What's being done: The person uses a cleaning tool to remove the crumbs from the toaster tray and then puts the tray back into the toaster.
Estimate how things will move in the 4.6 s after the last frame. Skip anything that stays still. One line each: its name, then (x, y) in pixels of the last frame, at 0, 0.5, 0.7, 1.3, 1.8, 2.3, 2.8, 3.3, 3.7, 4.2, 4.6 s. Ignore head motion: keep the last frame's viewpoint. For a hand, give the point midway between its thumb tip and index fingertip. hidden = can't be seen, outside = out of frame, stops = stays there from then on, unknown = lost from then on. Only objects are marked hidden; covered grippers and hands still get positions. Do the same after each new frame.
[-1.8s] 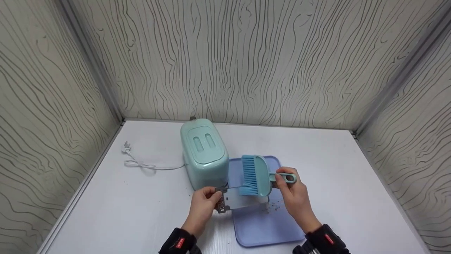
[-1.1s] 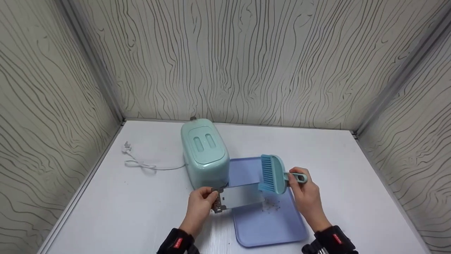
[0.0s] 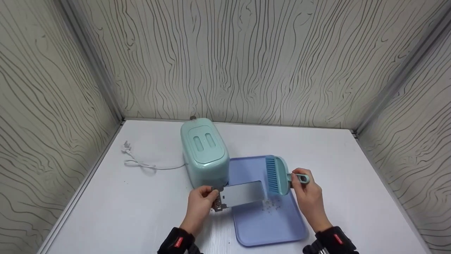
teal hand brush: (281, 176) (276, 168) (266, 168) (244, 181) (249, 183) (261, 182) (277, 180) (281, 182) (283, 182) (286, 182) (288, 177)
metal toaster crumb tray: (239, 195) (241, 196) (242, 197) (243, 205) (241, 206) (237, 197) stops
right hand: (299, 180) (297, 175) (289, 175) (269, 183) (271, 184) (282, 182) (296, 181) (301, 182) (302, 182) (306, 183) (308, 179)

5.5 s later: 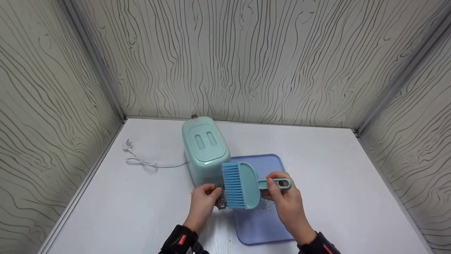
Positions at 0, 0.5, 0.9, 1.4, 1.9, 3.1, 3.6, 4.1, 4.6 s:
teal hand brush: (249, 185) (248, 190) (257, 189) (272, 187) (279, 187) (286, 184) (282, 180) (276, 184) (277, 190)
metal toaster crumb tray: (223, 201) (223, 200) (230, 195) (237, 192) stops
right hand: (275, 184) (270, 188) (278, 186) (292, 185) (299, 186) (307, 184) (304, 185) (299, 189) (301, 193)

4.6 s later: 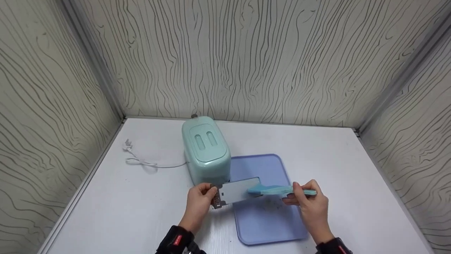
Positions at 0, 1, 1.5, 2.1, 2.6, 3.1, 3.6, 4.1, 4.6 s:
teal hand brush: (278, 190) (281, 199) (282, 199) (303, 184) (327, 187) (326, 189) (325, 192) stops
right hand: (302, 193) (305, 200) (308, 200) (324, 190) (343, 194) (343, 209) (337, 218) (337, 217) (308, 201)

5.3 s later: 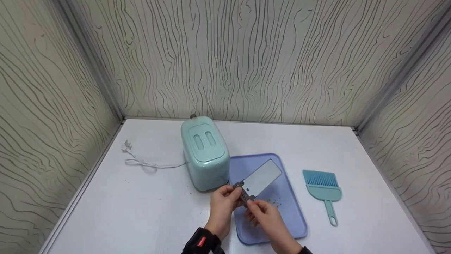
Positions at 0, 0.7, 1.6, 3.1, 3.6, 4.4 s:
metal toaster crumb tray: (259, 181) (260, 174) (256, 177) (234, 208) (226, 209) (221, 204)
left hand: (246, 194) (255, 203) (259, 211) (205, 150) stops
right hand: (252, 209) (263, 203) (271, 202) (253, 231) (242, 230) (236, 223)

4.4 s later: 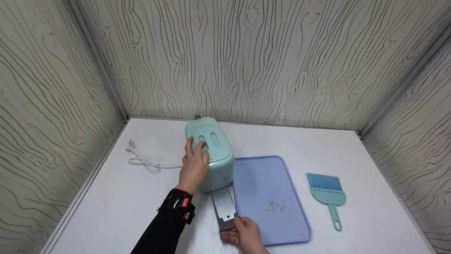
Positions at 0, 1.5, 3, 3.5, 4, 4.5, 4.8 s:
metal toaster crumb tray: (224, 206) (222, 197) (219, 194) stops
right hand: (239, 225) (231, 213) (230, 197) stops

